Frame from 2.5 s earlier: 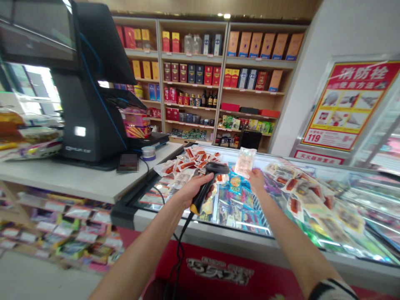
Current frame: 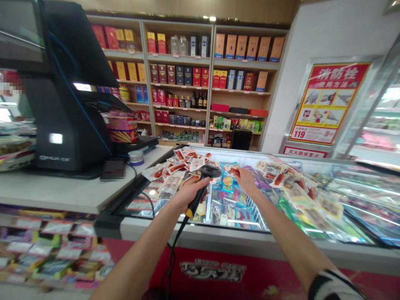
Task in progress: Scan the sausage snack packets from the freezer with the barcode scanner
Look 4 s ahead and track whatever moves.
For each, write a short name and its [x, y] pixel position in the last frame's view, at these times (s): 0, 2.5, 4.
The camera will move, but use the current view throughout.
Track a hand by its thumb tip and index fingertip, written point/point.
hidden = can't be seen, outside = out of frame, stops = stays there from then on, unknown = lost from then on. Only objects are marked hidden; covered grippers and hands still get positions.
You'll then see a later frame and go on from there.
black and yellow barcode scanner: [203, 183] [182, 186] [217, 181]
red sausage packet: [232, 170] [206, 172] hidden
left hand: [209, 179]/[208, 186] [187, 178]/[189, 187] [219, 176]/[220, 182]
right hand: [235, 174]/[235, 172] [209, 168]/[208, 168] [262, 188]/[261, 185]

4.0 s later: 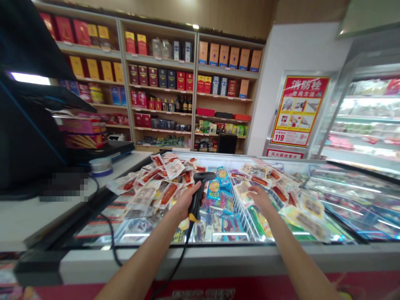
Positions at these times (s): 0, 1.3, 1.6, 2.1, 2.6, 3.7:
black and yellow barcode scanner: [199, 190] [200, 191] [190, 188] [173, 192] [184, 194] [197, 196]
pale yellowish snack packet: [244, 193] hidden [218, 180] [197, 199] [197, 199] hidden
left hand: [201, 184]/[203, 192] [202, 182]/[206, 192] [193, 180]/[196, 190] [177, 184]/[179, 194] [189, 186]/[190, 196] [201, 186]/[204, 198]

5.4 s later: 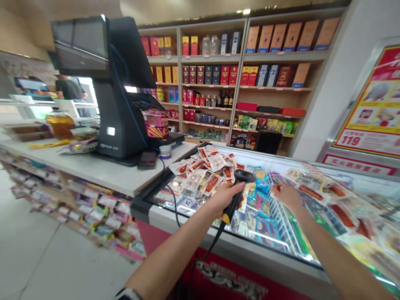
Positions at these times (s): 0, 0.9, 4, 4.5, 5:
black and yellow barcode scanner: [238, 190] [242, 189] [230, 183] stops
red sausage packet: [311, 193] [311, 193] hidden hidden [272, 180]
left hand: [245, 183]/[242, 193] [250, 181]/[247, 191] [232, 178]/[234, 186] [234, 180]/[236, 187] [233, 176]/[235, 185]

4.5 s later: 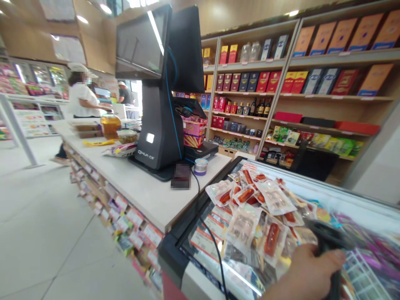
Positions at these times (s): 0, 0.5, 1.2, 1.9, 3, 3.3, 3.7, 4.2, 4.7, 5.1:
black and yellow barcode scanner: [329, 253] [341, 262] outside outside outside outside outside outside outside outside
red sausage packet: outside outside outside outside outside outside outside outside [396, 266] outside
left hand: [341, 253]/[336, 261] [356, 255]/[353, 272] outside unknown

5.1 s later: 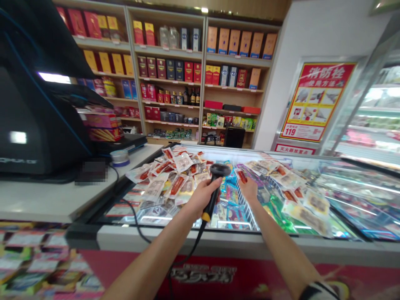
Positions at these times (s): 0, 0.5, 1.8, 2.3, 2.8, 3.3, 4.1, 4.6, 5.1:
black and yellow barcode scanner: [215, 184] [222, 184] [209, 180] [218, 183] [209, 184] [209, 184] [220, 180] [215, 178] [183, 176]
long pale snack packet: [308, 218] [308, 218] [308, 218] [257, 195] [239, 187] [235, 177] [235, 178] [234, 177] [206, 171]
left hand: [222, 179]/[220, 188] [229, 179]/[226, 189] [216, 176]/[214, 183] [225, 179]/[223, 187] [214, 178]/[213, 187] [216, 178]/[215, 187] [225, 175]/[223, 184] [219, 173]/[219, 183] [190, 170]/[189, 180]
right hand: [240, 179]/[242, 182] [240, 179]/[241, 182] [268, 187]/[270, 180] [252, 196]/[250, 190] [243, 182]/[252, 181] [234, 180]/[235, 176] [233, 179]/[235, 174] [233, 180]/[235, 175] [208, 170]/[211, 166]

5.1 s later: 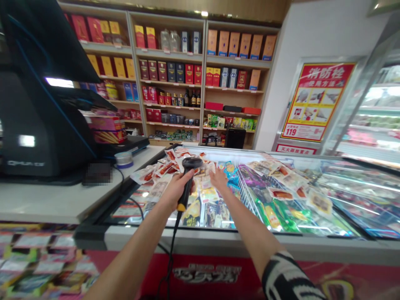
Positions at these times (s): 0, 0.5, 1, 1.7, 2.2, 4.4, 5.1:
black and yellow barcode scanner: [188, 177] [215, 183] [214, 185] [215, 184] [217, 184] [228, 173] [237, 185]
red sausage packet: [281, 194] [274, 190] [260, 186] [240, 176] [240, 176] hidden hidden
bunch of assorted snack packets: [284, 173] [284, 173] [284, 173] [284, 173] [284, 173] [263, 165] [272, 189]
left hand: [194, 171]/[194, 180] [221, 179]/[219, 187] [219, 179]/[217, 188] [221, 180]/[219, 189] [223, 178]/[221, 187] [230, 173]/[230, 183] [241, 180]/[241, 187]
right hand: [210, 170]/[214, 166] [277, 188]/[278, 185] [260, 188]/[265, 189] [238, 179]/[241, 174] [238, 179]/[240, 174] [259, 163]/[261, 161] [292, 168]/[291, 167]

